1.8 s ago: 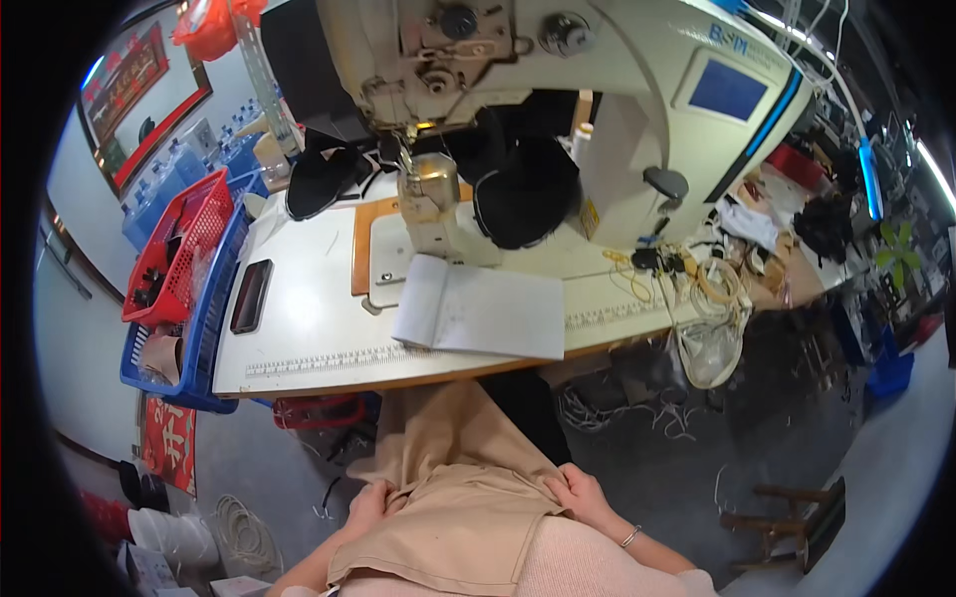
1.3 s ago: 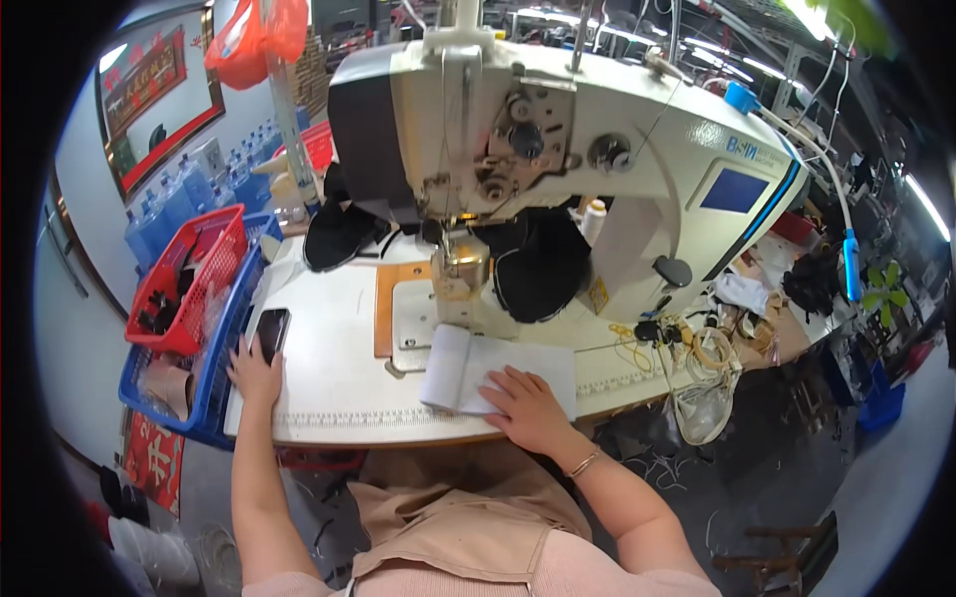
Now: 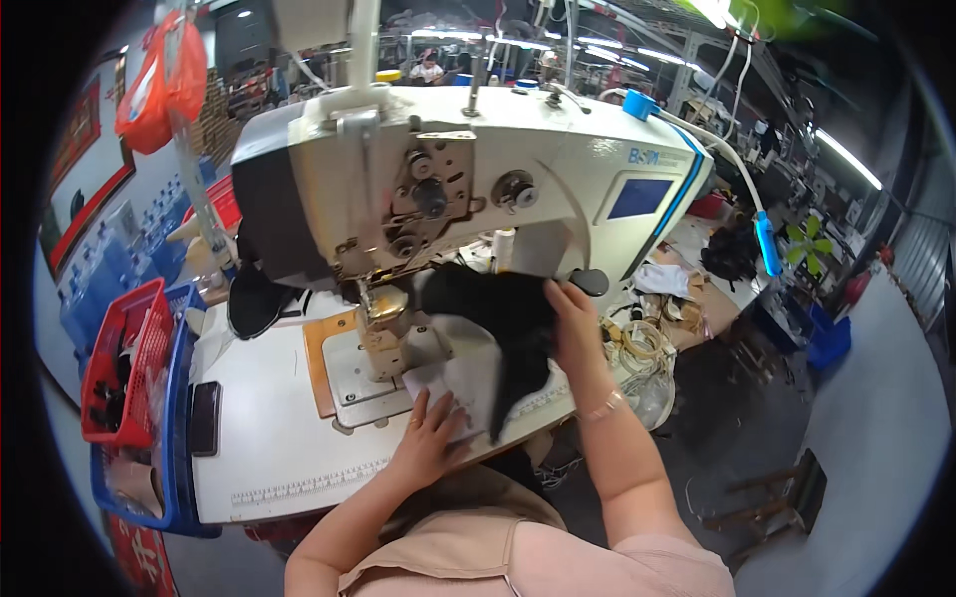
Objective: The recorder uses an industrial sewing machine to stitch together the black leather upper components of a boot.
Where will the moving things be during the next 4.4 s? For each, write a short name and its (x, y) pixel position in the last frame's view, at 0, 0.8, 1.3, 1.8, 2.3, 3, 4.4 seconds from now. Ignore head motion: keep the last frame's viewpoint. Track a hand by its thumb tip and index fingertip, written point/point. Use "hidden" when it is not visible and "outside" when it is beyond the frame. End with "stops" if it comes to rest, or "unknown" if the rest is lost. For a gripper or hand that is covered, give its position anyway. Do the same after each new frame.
white paper notepad: (453, 397) (300, 451) (144, 478) (152, 477) (140, 471) (149, 461) (155, 498)
black leather boot upper: (500, 325) (523, 339) (516, 342) (538, 333) (416, 378) stops
brown paper piece: (134, 482) (134, 482) (134, 482) (134, 482) (134, 482) (134, 482) (116, 466)
left hand: (463, 448)/(462, 411) (276, 481)/(273, 435) (119, 498)/(114, 484) (135, 485)/(108, 475) (131, 482)/(127, 474) (150, 471)/(139, 459) (151, 497)/(131, 478)
right hand: (546, 279)/(541, 292) (603, 349)/(613, 323) (563, 316)/(553, 316) (628, 331)/(596, 313) (263, 454)/(258, 441) (158, 431)/(160, 423) (175, 502)/(143, 473)

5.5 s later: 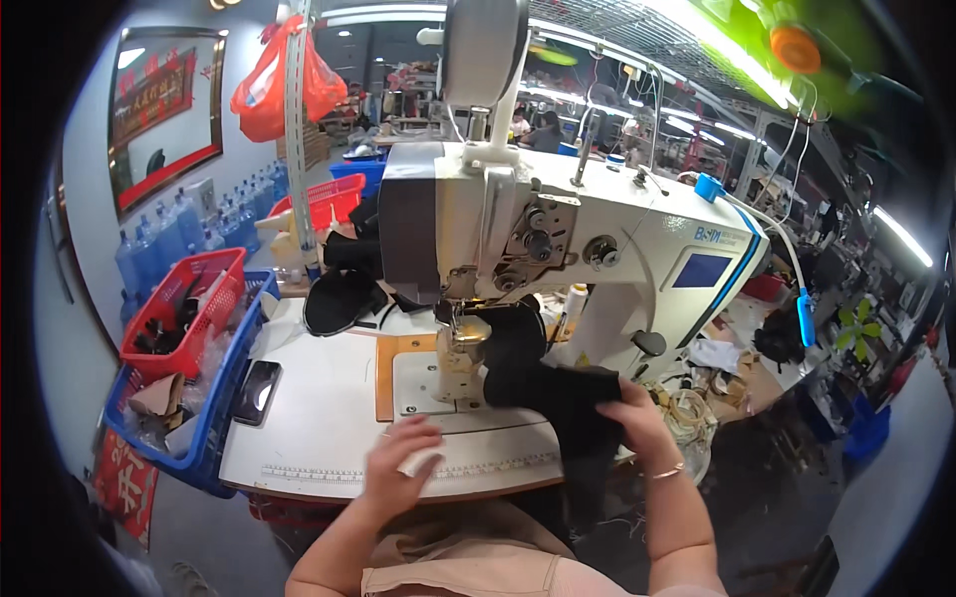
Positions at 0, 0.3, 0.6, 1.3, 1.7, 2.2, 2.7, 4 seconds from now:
black leather boot upper: (565, 403) (450, 472) (379, 447) (364, 400) (409, 424) (432, 442) (439, 443) (440, 447)
left hand: (437, 457)/(439, 442) (406, 394)/(430, 387) (331, 414)/(364, 377) (392, 451)/(367, 411) (381, 389)/(396, 358) (400, 421)/(403, 403) (400, 432)/(405, 430) (402, 409)/(399, 403)
right hand: (598, 405)/(591, 383) (539, 444)/(510, 440) (443, 405)/(421, 393) (391, 385)/(391, 358) (431, 406)/(419, 389) (443, 417)/(438, 404) (439, 411)/(440, 407) (432, 422)/(428, 411)

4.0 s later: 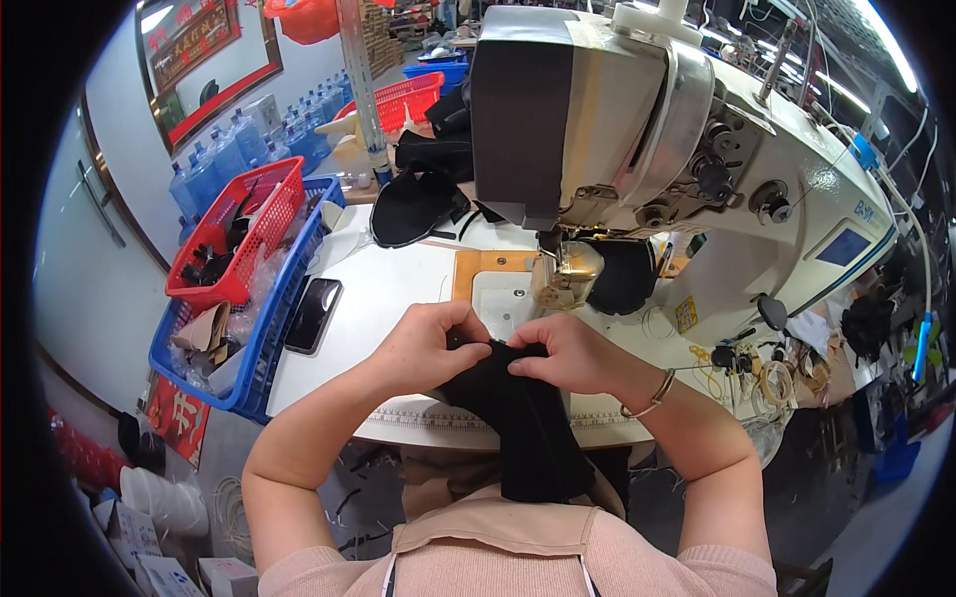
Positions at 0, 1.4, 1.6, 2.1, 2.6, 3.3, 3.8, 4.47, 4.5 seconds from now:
black leather boot upper: (526, 413) (525, 412) (522, 415) (390, 346) (409, 377) stops
left hand: (482, 352)/(478, 344) (480, 362)/(474, 347) (480, 367)/(482, 355) (439, 404)/(439, 396) (453, 433)/(456, 421) (447, 414)/(440, 410) (457, 420)/(456, 408) (462, 442)/(460, 416) (463, 443)/(460, 414)
right hand: (516, 371)/(513, 354) (506, 371)/(505, 359) (495, 373)/(495, 357) (456, 391)/(450, 380) (469, 402)/(460, 392) (478, 416)/(461, 403) (474, 411)/(462, 401) (487, 417)/(459, 380) (487, 418)/(456, 383)

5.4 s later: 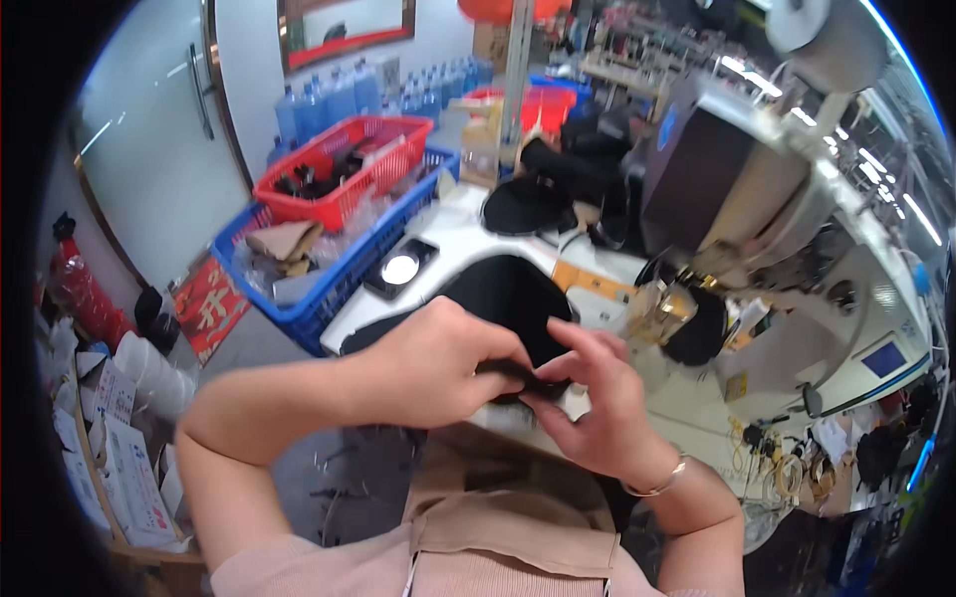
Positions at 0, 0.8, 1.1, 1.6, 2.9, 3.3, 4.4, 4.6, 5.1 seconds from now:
black leather boot upper: (493, 316) (602, 399) (612, 367) (615, 374) (626, 367) (623, 367) (617, 371) (616, 371) (618, 382)
left hand: (502, 391)/(511, 375) (624, 362)/(610, 344) (641, 317)/(639, 291) (638, 322)/(665, 277) (677, 317)/(694, 277) (666, 320)/(692, 271) (653, 312)/(691, 260) (651, 317)/(689, 265) (581, 353)/(621, 334)
right hand: (537, 397)/(552, 326) (632, 369)/(626, 363) (647, 332)/(639, 330) (650, 331)/(642, 333) (666, 330)/(680, 333) stops

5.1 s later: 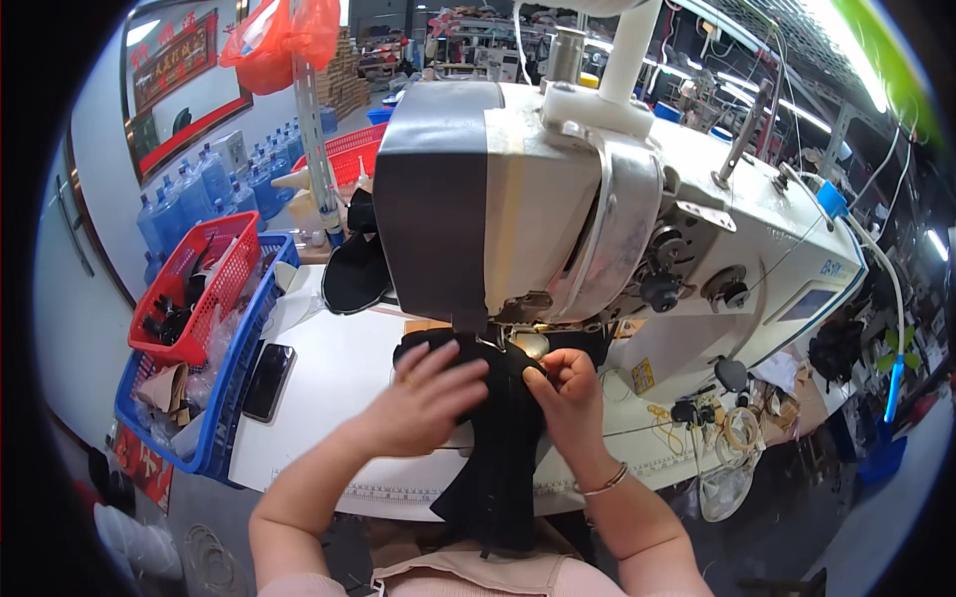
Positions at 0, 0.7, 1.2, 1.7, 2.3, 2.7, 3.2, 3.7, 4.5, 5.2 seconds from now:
black leather boot upper: (496, 440) (505, 434) (508, 432) (512, 430) (510, 427) (506, 425) (509, 425) stops
left hand: (448, 421)/(479, 392) (487, 422)/(508, 411) (485, 414)/(509, 401) (478, 431)/(508, 407) (487, 403)/(512, 385) (481, 399)/(506, 384) (480, 396)/(507, 379) (481, 391)/(510, 374) stops
right hand: (529, 369)/(546, 361) (542, 389)/(547, 369) (542, 380)/(544, 364) (543, 371)/(543, 354) (547, 372)/(545, 357) (545, 370)/(545, 354) (548, 361)/(547, 347) (546, 356)/(547, 346) (716, 368)/(727, 360) (698, 376)/(722, 363)

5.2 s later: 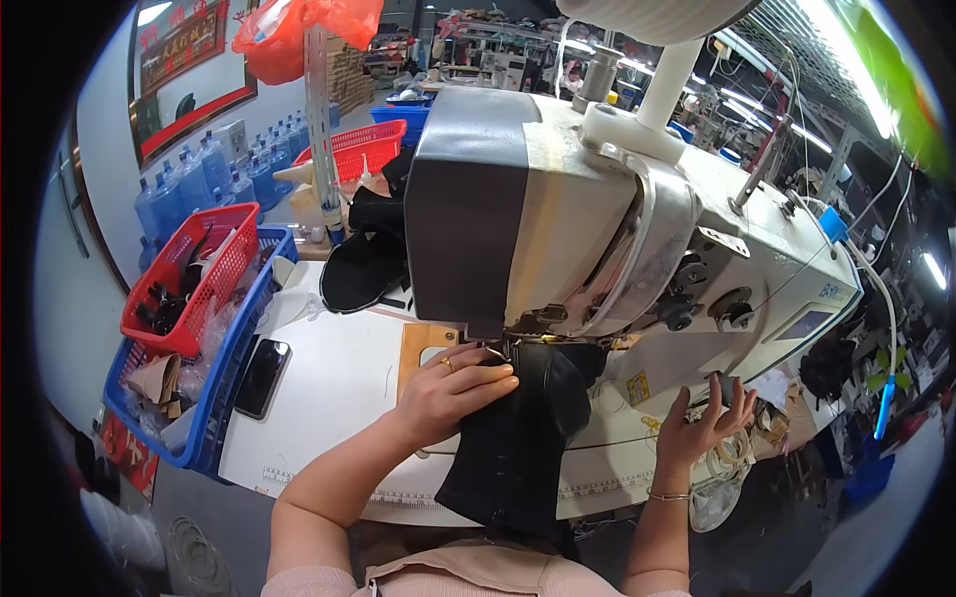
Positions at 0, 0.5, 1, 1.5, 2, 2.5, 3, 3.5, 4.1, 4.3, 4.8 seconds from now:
black leather boot upper: (515, 433) (511, 432) (514, 449) (510, 449) (504, 451) (510, 440) (511, 433) (512, 431) (512, 432) (511, 431) (517, 423)
left hand: (482, 395)/(514, 380) (482, 393)/(514, 377) (487, 438)/(519, 428) (481, 435)/(516, 426) (476, 434)/(514, 425) (479, 420)/(517, 408) (481, 402)/(516, 388) (480, 394)/(516, 381) (481, 398)/(517, 383) (474, 400)/(514, 384) (482, 317)/(493, 293)
right hand: (694, 390)/(718, 378) (586, 386)/(593, 365) (566, 412)/(567, 387) (563, 411)/(562, 387) (559, 415)/(561, 389) (561, 396)/(563, 372) (563, 378)/(563, 356) (698, 389)/(710, 374) (689, 396)/(697, 389) (647, 403)/(660, 391) (556, 362)/(558, 360)

